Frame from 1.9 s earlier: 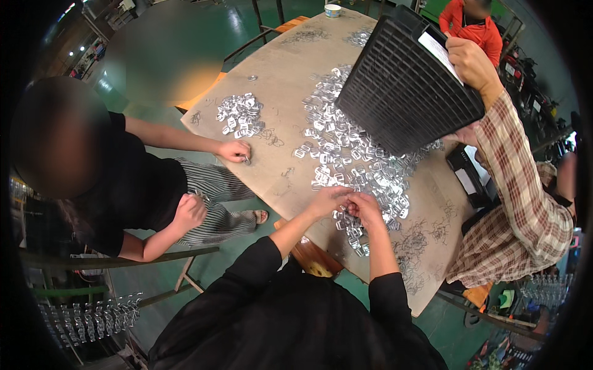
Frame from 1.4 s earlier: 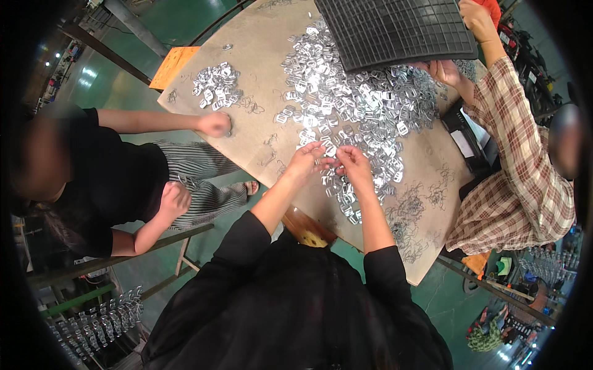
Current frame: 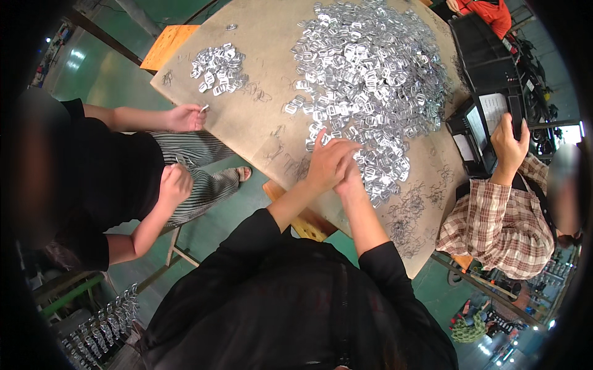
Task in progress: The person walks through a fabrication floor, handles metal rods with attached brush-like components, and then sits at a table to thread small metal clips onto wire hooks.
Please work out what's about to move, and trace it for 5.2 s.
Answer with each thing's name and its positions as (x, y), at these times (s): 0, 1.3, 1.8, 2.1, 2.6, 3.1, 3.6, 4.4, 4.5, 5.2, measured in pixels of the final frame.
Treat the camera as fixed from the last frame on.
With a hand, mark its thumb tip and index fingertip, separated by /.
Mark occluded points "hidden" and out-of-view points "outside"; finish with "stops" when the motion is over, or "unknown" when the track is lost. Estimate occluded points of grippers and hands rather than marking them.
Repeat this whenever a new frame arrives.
left hand: (348, 151)/(354, 145) (340, 212)/(339, 207) (378, 212)/(376, 219) (403, 238)/(399, 239) (393, 254)/(393, 249) (399, 250)/(401, 248) (415, 244)/(414, 242) (413, 227)/(411, 223) (417, 231)/(415, 227) (464, 184)/(462, 173)
right hand: (342, 146)/(333, 143) (409, 212)/(410, 208) (391, 239)/(389, 235) (403, 258)/(401, 253) (437, 272)/(437, 268) (423, 282)/(423, 280) (409, 256)/(408, 253) (420, 239)/(418, 238) (426, 232)/(425, 232) (470, 184)/(469, 180)

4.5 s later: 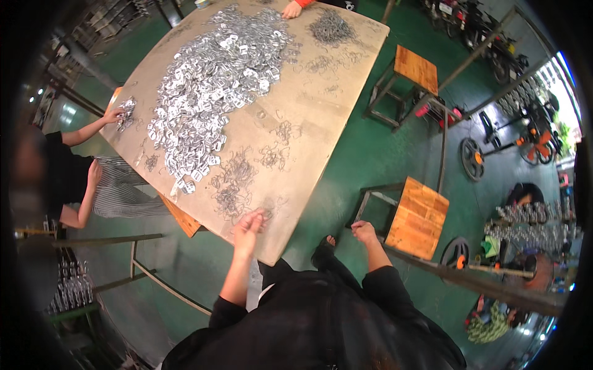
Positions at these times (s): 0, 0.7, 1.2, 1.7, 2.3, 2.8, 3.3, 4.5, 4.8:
left hand: (260, 217)/(264, 213) (319, 139)/(314, 128) (311, 85)/(305, 78) (330, 58)/(319, 57) (304, 68)/(300, 67) (293, 71)/(287, 71) (295, 66)/(284, 66) stops
right hand: (353, 228)/(351, 228) (327, 136)/(321, 131) (317, 80)/(312, 78) (320, 36)/(318, 36) (295, 25)/(293, 25) (303, 39)/(298, 38) (304, 43)/(300, 42) (300, 39)/(298, 40) (299, 35)/(297, 37)

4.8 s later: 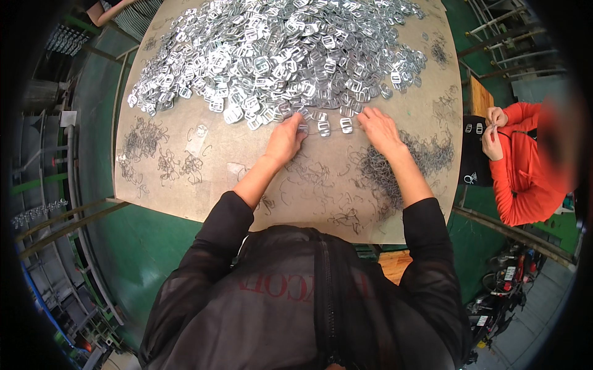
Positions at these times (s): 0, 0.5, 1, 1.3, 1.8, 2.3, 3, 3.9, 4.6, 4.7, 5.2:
chain of metal buckles on wire hooks: (324, 127) (330, 126) (310, 178) (276, 215) (256, 166) (270, 177) (216, 180) (197, 162) (171, 153) (169, 153) (185, 166)
silver slotted metal buckle: hidden hidden hidden hidden hidden hidden (236, 154) (202, 129) (174, 127) (180, 131) (205, 142)
left hand: (304, 135)/(300, 122) (309, 141)/(311, 121) (305, 146)/(301, 100) (300, 162)/(290, 143) (286, 157)/(278, 144) (242, 65)/(236, 57) (227, 156)/(235, 143) (196, 137)/(200, 121) (170, 134)/(174, 120) (174, 137)/(178, 125) (204, 148)/(201, 137)
right hand: (367, 123)/(364, 119) (387, 107)/(379, 101) (362, 155)/(352, 143) (319, 174)/(272, 159) (296, 150)/(298, 140) (308, 188)/(311, 184) (241, 174)/(245, 168) (258, 171)/(256, 167) (251, 168)/(250, 164) (244, 164)/(245, 160) (208, 141)/(220, 137)

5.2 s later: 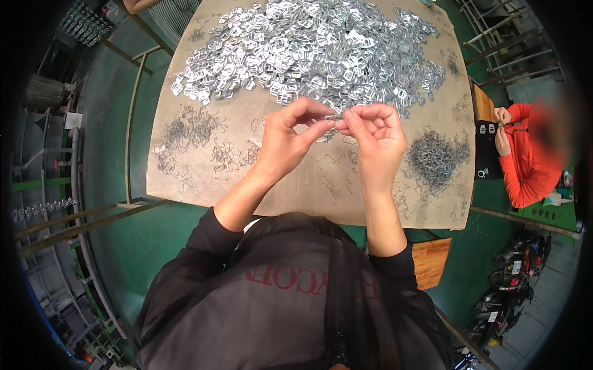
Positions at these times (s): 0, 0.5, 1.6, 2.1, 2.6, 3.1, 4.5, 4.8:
chain of metal buckles on wire hooks: (326, 132) (330, 120) (334, 114) (333, 120) (333, 122) (333, 111) (331, 108) (339, 109)
silver slotted metal buckle: hidden hidden (327, 87) (300, 106) (337, 97) (344, 92) (348, 93) (351, 102)
left hand: (328, 123)/(327, 113) (327, 114)/(327, 104) (324, 94)/(322, 87) (304, 106)/(298, 101) (327, 95)/(327, 92) (333, 94)/(334, 88) (292, 107)/(290, 103) (294, 120)/(293, 110)
right hand: (351, 112)/(362, 111) (354, 107)/(367, 109) (353, 114)/(366, 118) (350, 117)/(363, 121) (348, 121)/(359, 125) (358, 114)/(360, 110) (358, 100)/(365, 97) (363, 102)/(369, 100)

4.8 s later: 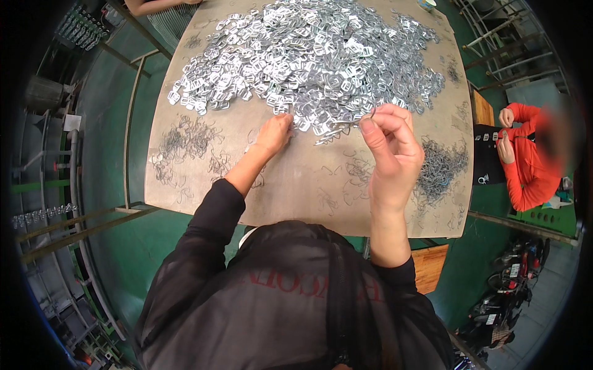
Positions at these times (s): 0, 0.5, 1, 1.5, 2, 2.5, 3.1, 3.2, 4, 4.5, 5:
chain of metal buckles on wire hooks: (335, 131) (324, 134) (327, 125) (323, 122) (315, 127) (332, 115) (321, 130) (315, 131) (184, 118) (159, 113) (187, 117)
silver slotted metal buckle: (290, 123) (334, 100) (341, 97) (339, 95) (329, 97) (351, 99) (331, 113) (326, 113) (184, 101) (156, 84) (190, 86)
silver slotted metal buckle: hidden hidden hidden hidden hidden hidden (331, 80) (332, 86) (181, 57) (151, 36) (199, 46)
small wire hook: hidden hidden hidden hidden hidden hidden hidden hidden hidden (270, 124) (199, 37)
left hand: (292, 130)/(291, 121) (330, 101)/(331, 86) (336, 101)/(336, 90) (332, 96)/(332, 84) (321, 99)/(321, 85) (305, 126)/(298, 116) (312, 82)/(311, 73) (312, 88)/(311, 78) (121, 16)/outside (117, 56)/(126, 39) (179, 59)/(183, 50)
right hand: (360, 125)/(367, 122) (340, 126)/(348, 124) (350, 123)/(354, 113) (345, 150)/(348, 148) (361, 88)/(379, 91) (388, 94)/(412, 107) (355, 115)/(376, 120) (347, 117)/(369, 121) (259, 136)/(259, 131) (269, 123)/(273, 120) (220, 26)/(256, 9)

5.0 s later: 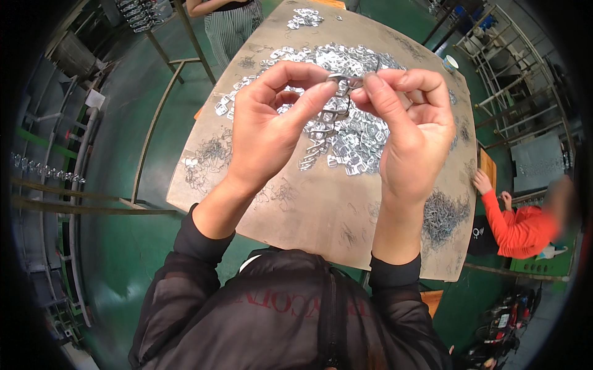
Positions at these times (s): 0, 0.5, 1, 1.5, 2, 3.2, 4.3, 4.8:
chain of metal buckles on wire hooks: (322, 129) (397, 162) (425, 286) (399, 314) (380, 306) (348, 290) (364, 288) (371, 292)
silver slotted metal buckle: (334, 109) (407, 159) (439, 295) hidden hidden hidden hidden hidden
silver slotted metal buckle: (343, 83) (436, 149) (465, 312) (406, 317) hidden hidden hidden hidden
silver slotted metal buckle: hidden hidden hidden (367, 214) (352, 233) (357, 290) (369, 290) hidden
silver slotted metal buckle: hidden hidden hidden (366, 215) (336, 200) (336, 200) (336, 200) (333, 195)
small wire hook: (358, 81) (457, 152) (486, 326) (412, 317) (386, 306) hidden hidden hidden
left hand: (327, 85)/(325, 79) (359, 121)/(360, 110) (338, 155)/(345, 150) (363, 216)/(364, 211) (351, 235)/(353, 222) (354, 291)/(356, 288) (349, 248)/(351, 242) (333, 198)/(332, 193)
right hand: (379, 84)/(398, 83) (478, 168)/(494, 173) (480, 325)/(484, 338) (407, 322)/(411, 330) (384, 310)/(387, 316) (361, 231)/(365, 230) (375, 295)/(379, 297) (374, 293)/(377, 295)

